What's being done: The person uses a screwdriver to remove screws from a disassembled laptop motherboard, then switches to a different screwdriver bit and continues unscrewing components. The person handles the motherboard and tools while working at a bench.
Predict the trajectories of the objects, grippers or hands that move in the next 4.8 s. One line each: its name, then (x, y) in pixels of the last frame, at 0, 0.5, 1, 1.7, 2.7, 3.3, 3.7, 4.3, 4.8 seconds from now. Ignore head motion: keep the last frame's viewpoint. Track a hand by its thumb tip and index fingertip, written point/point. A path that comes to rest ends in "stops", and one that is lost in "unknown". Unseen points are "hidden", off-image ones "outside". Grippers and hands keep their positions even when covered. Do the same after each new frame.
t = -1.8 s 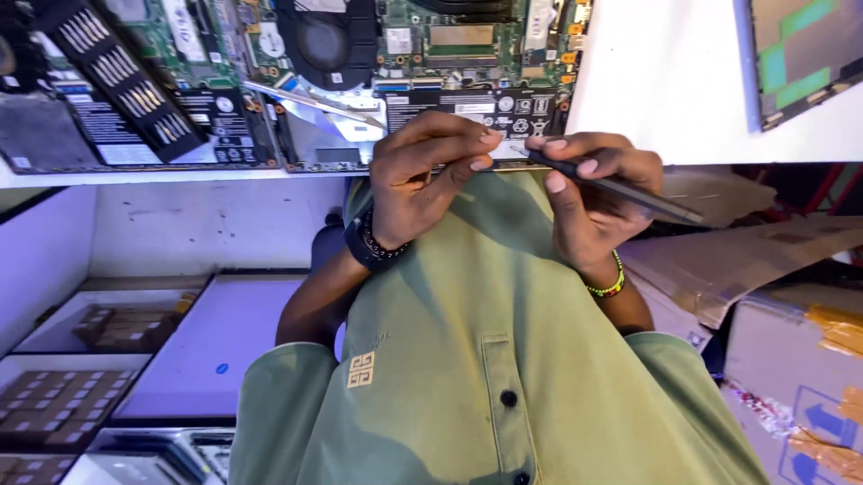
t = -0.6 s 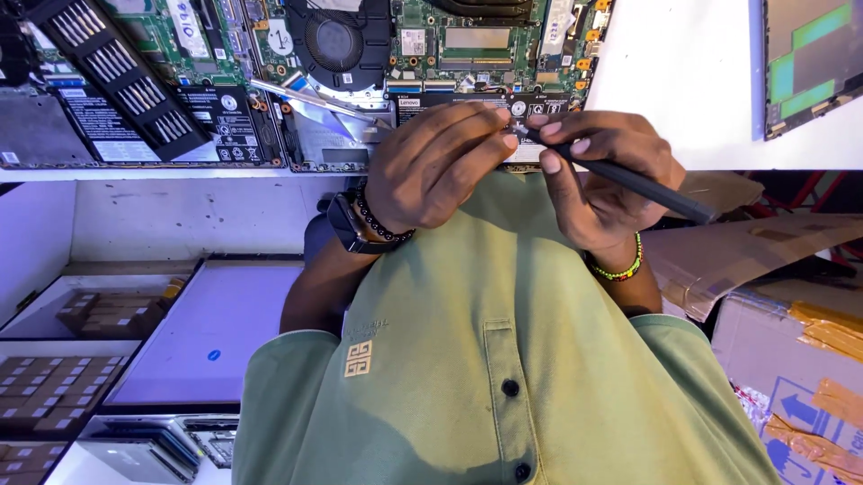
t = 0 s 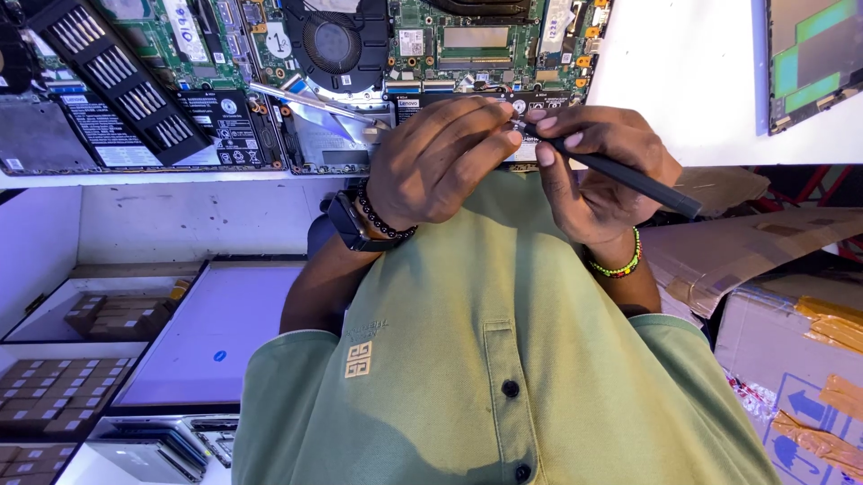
black precision screwdriver: (610, 167) (614, 141) (623, 116) outside outside outside (633, 8) (618, 17) (616, 18)
tiny screw: (515, 123) (516, 119) (518, 102) hidden hidden hidden hidden hidden hidden
left hand: (502, 133)/(522, 134) (502, 144)/(513, 139) (503, 132)/(514, 113) (487, 47)/(507, 17) (499, 45)/(515, 17) (511, 49)/(532, 17) (515, 50)/(533, 24) (503, 46)/(527, 13) (507, 48)/(524, 21)
right hand: (534, 139)/(570, 145) (541, 130)/(592, 123) (552, 107)/(599, 102) outside outside outside outside/(616, 6) outside/(597, 9) (567, 2)/(597, 8)

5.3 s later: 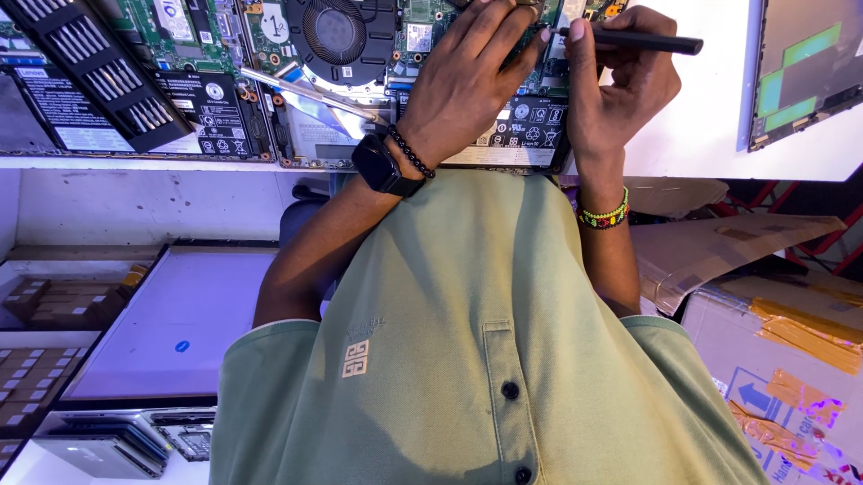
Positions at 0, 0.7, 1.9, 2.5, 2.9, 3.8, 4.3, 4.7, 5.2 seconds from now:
black precision screwdriver: (628, 39) (598, 50) (648, 32) (659, 64) (646, 102) (630, 93) (633, 81) (639, 75) (622, 60)
left hand: (523, 60)/(542, 31) (529, 49)/(534, 31) (543, 41)/outside (544, 64)/(561, 43) (542, 57)/(555, 25) (534, 64)/(554, 42) (536, 55)/(562, 26) (537, 49)/(550, 12) (515, 45)/(528, 38)
right hand: (583, 19)/(609, 26) (579, 33)/(566, 36) (598, 21)/(623, 16) (608, 60)/(630, 51) (593, 84)/(623, 82) (571, 73)/(606, 70) (574, 62)/(607, 64) (580, 53)/(612, 57) (568, 43)/(591, 46)

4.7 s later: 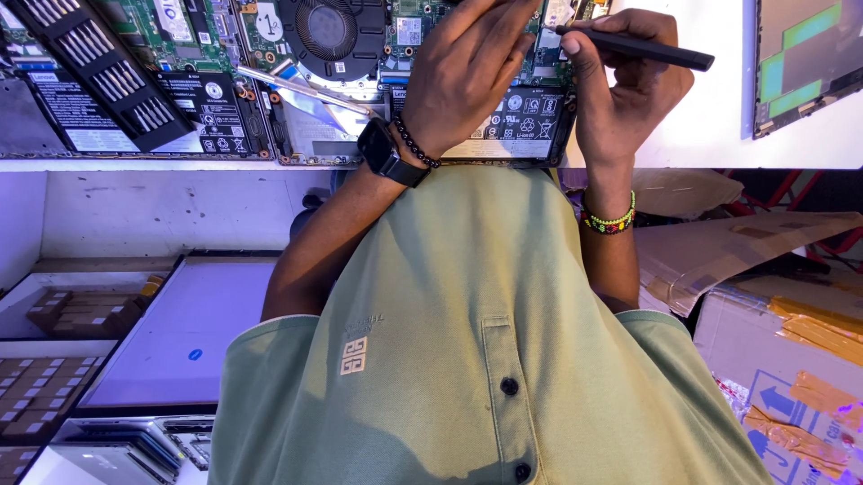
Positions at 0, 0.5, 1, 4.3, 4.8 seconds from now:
black precision screwdriver: (631, 47) (613, 34) (604, 29) hidden hidden
left hand: (529, 32)/outside (507, 29)/(520, 21) (514, 26)/(521, 19) unknown
right hand: (569, 29)/(602, 31) (558, 19)/(581, 22) (554, 13)/(575, 17) (591, 21)/(609, 49) (562, 20)/(576, 37)

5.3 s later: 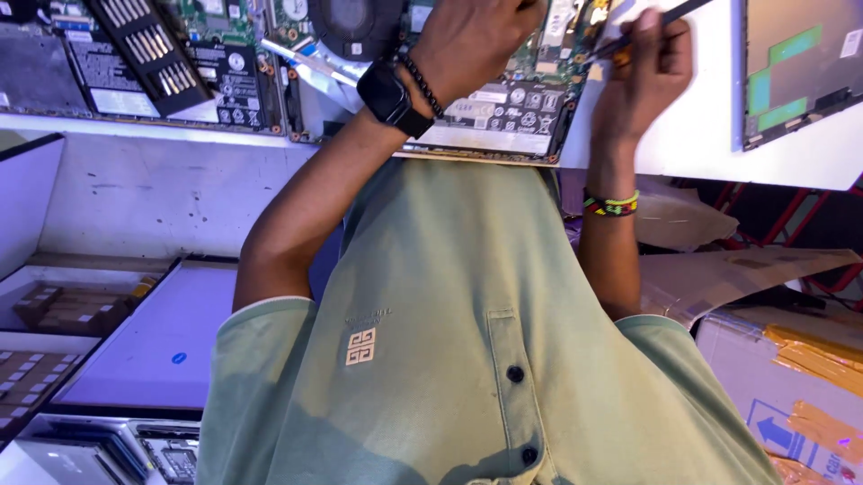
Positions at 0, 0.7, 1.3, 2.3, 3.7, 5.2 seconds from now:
black precision screwdriver: (650, 27) outside (538, 4) (608, 78) (710, 98) (649, 130)
left hand: (497, 22)/(529, 17) (483, 107)/(484, 89) (152, 58)/(148, 44) (283, 5)/outside unknown
right hand: (650, 15)/(642, 39) outside/(650, 25) (549, 25)/outside (601, 90)/(603, 49) (726, 108)/(678, 74) (592, 114)/(621, 113)

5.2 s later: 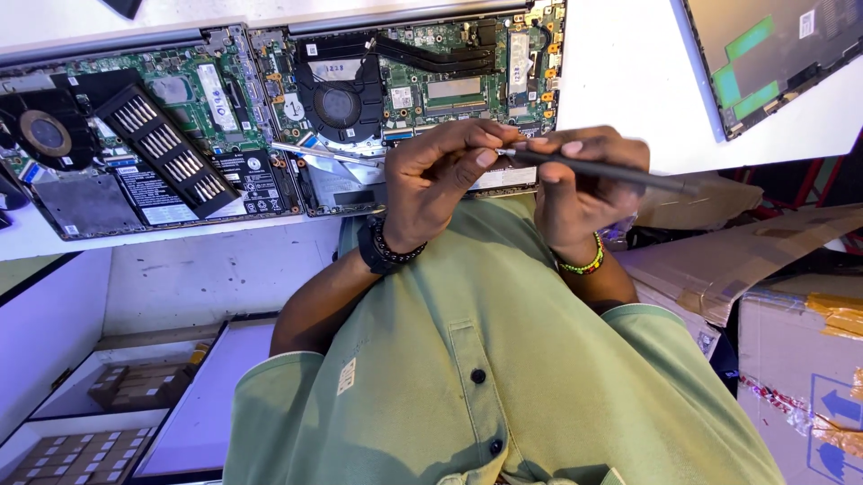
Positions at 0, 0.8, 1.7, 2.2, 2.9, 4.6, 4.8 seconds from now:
black precision screwdriver: (599, 170) (579, 164) (504, 76) (499, 81) (491, 83) (487, 60) (477, 51)
left hand: (488, 154)/(492, 140) (490, 169)/(479, 132) (435, 135)/(436, 119) (432, 131)/(436, 114) (433, 135)/(438, 116) (449, 63)/(485, 45) (474, 83)/(485, 60)
right hand: (545, 167)/(574, 157) (551, 172)/(566, 147) (472, 75)/(489, 66) (466, 78)/(481, 71) (469, 79)/(470, 68) (484, 62)/(490, 64) (468, 90)/(489, 67)

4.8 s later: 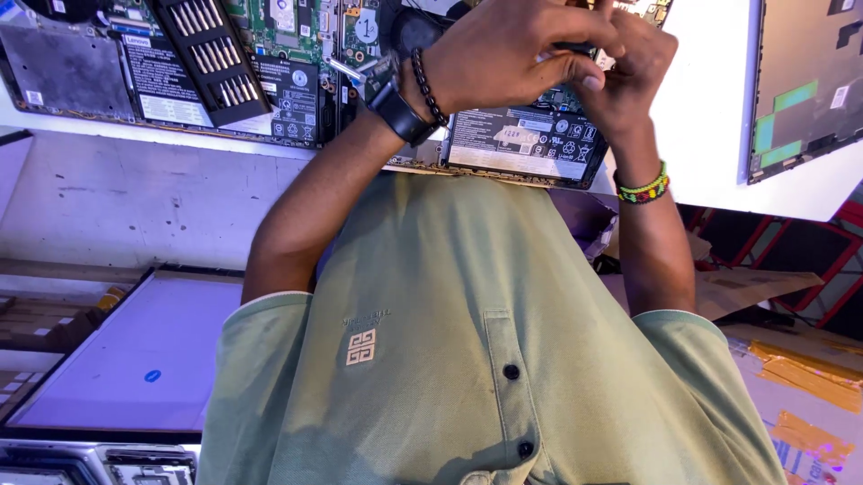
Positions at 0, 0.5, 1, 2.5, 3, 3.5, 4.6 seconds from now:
black precision screwdriver: (599, 27) (590, 54) (586, 51) (705, 91) (710, 117) (729, 129) (717, 167)
left hand: (590, 58)/(616, 37) (565, 39)/(602, 38) (569, 63)/(619, 60) unknown
right hand: (576, 65)/(587, 52) (568, 45)/(592, 59) (533, 39)/(547, 63) (695, 94)/(697, 88) (700, 115)/(704, 108) (726, 132)/(761, 122) (697, 172)/(704, 159)

